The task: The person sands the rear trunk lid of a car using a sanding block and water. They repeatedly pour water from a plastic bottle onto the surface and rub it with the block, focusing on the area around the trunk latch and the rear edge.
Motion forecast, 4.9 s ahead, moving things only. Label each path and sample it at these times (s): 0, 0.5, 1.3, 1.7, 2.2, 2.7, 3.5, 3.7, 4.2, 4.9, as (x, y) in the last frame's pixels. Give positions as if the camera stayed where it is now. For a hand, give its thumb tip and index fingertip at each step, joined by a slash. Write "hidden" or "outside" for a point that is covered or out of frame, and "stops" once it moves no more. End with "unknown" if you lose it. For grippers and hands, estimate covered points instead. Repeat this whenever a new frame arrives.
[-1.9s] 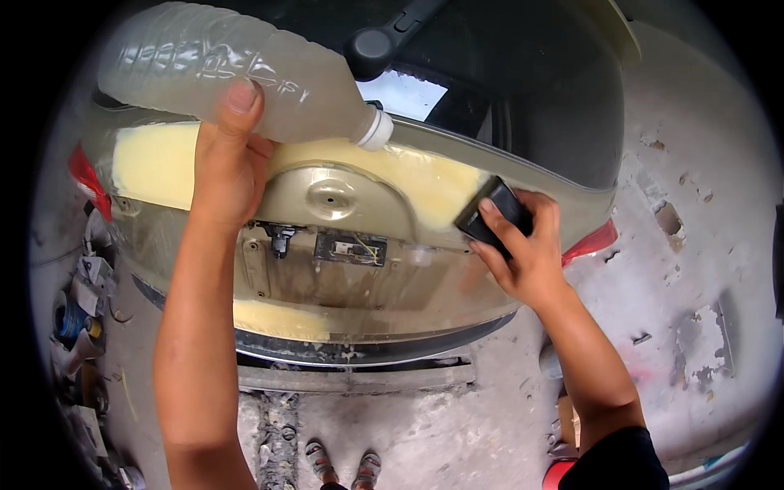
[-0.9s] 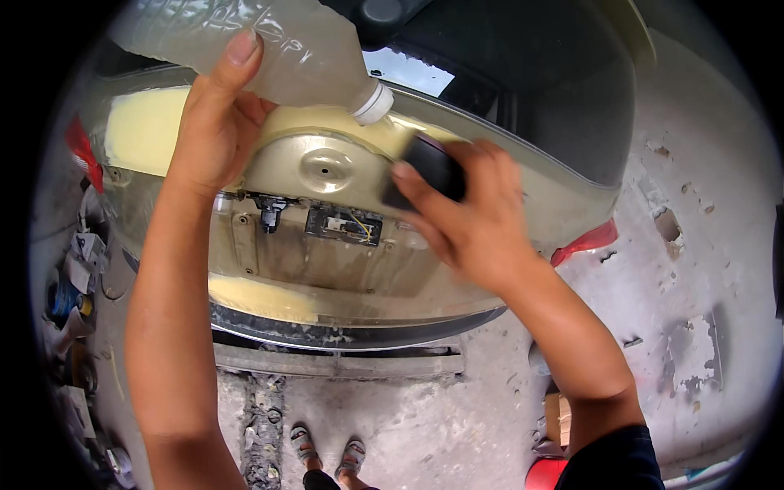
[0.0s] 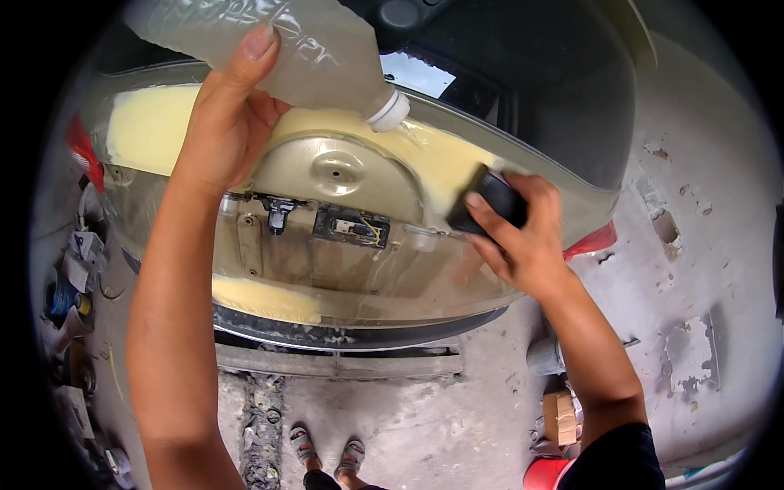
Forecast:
clear plastic water bottle: (270, 44) (272, 45) (261, 38) (258, 41) (248, 57) (244, 61) (308, 40) (298, 50) (260, 64) (218, 75)
black and purple sanding block: (489, 205) (434, 175) (458, 151) (473, 165) (465, 231) (466, 186) (472, 179) (474, 185) (470, 188) (475, 183)
left hand: (247, 34)/(301, 31) (250, 38)/(306, 29) (244, 33)/(296, 31) (236, 45)/(285, 38) (223, 80)/(269, 61) (229, 77)/(273, 55) (340, 74)/(342, 45) (342, 88)/(346, 64) (285, 102)/(298, 56) (228, 104)/(253, 62)
right hand: (465, 234)/(454, 195) (444, 223)/(427, 189) (445, 202)/(451, 153) (441, 196)/(470, 148) (431, 239)/(470, 202) (430, 205)/(475, 168) (435, 202)/(481, 166) (439, 195)/(480, 160) (446, 213)/(483, 169) (459, 223)/(475, 169)

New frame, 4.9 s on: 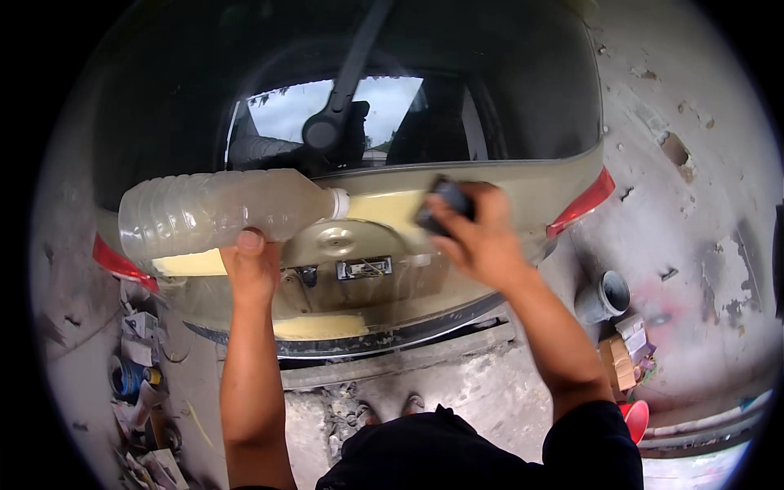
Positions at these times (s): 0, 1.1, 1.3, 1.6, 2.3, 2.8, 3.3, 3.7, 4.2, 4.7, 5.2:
clear plastic water bottle: (228, 211) (189, 222) (180, 231) (176, 236) (163, 236) (153, 240) (145, 250) (149, 256) (152, 243) (138, 250) (133, 255)
black and purple sanding block: (445, 208) (351, 208) (456, 205) (373, 207) (314, 207) (312, 213) (362, 206) (351, 212) (299, 225) (285, 215) (324, 216)
left hand: (249, 238)/(244, 180) (209, 250)/(201, 199) (202, 257)/(196, 204) (194, 260)/(190, 213) (170, 258)/(173, 214) (157, 256)/(164, 217) (152, 266)/(161, 222) (157, 271)/(163, 231) (161, 260)/(165, 223) (148, 261)/(153, 225) (137, 271)/(142, 235)
right hand: (443, 241)/(439, 200) (377, 237)/(344, 213) (441, 235)/(417, 206) (394, 235)/(362, 211) (343, 238)/(309, 211) (339, 242)/(304, 214) (363, 236)/(326, 209) (351, 229)/(312, 214) (318, 243)/(282, 228) (315, 244)/(275, 215) (327, 245)/(286, 214)

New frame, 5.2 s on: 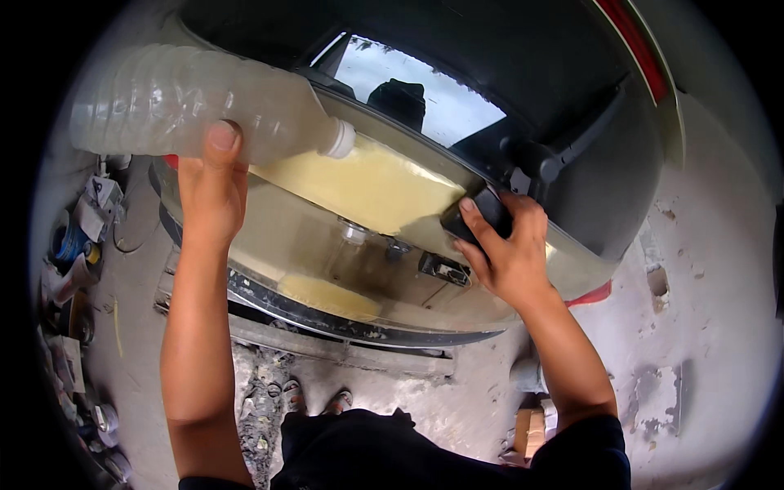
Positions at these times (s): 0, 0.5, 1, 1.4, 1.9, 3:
clear plastic water bottle: (208, 105) (219, 102) (219, 102) (232, 111) (391, 225) (476, 388)
black and purple sanding block: (478, 217) (437, 187) (371, 157) (553, 274) (507, 372) (487, 418)
left hand: (214, 129)/(228, 91) (226, 129)/(242, 84) (213, 129)/(231, 84) (235, 137)/(251, 81) (473, 231)/(450, 158) (478, 276)/(522, 243)
right hand: (451, 239)/(450, 194) (421, 219)/(417, 171) (381, 210)/(371, 155) (534, 296)/(550, 265) (519, 362)/(521, 341) (512, 430)/(479, 381)

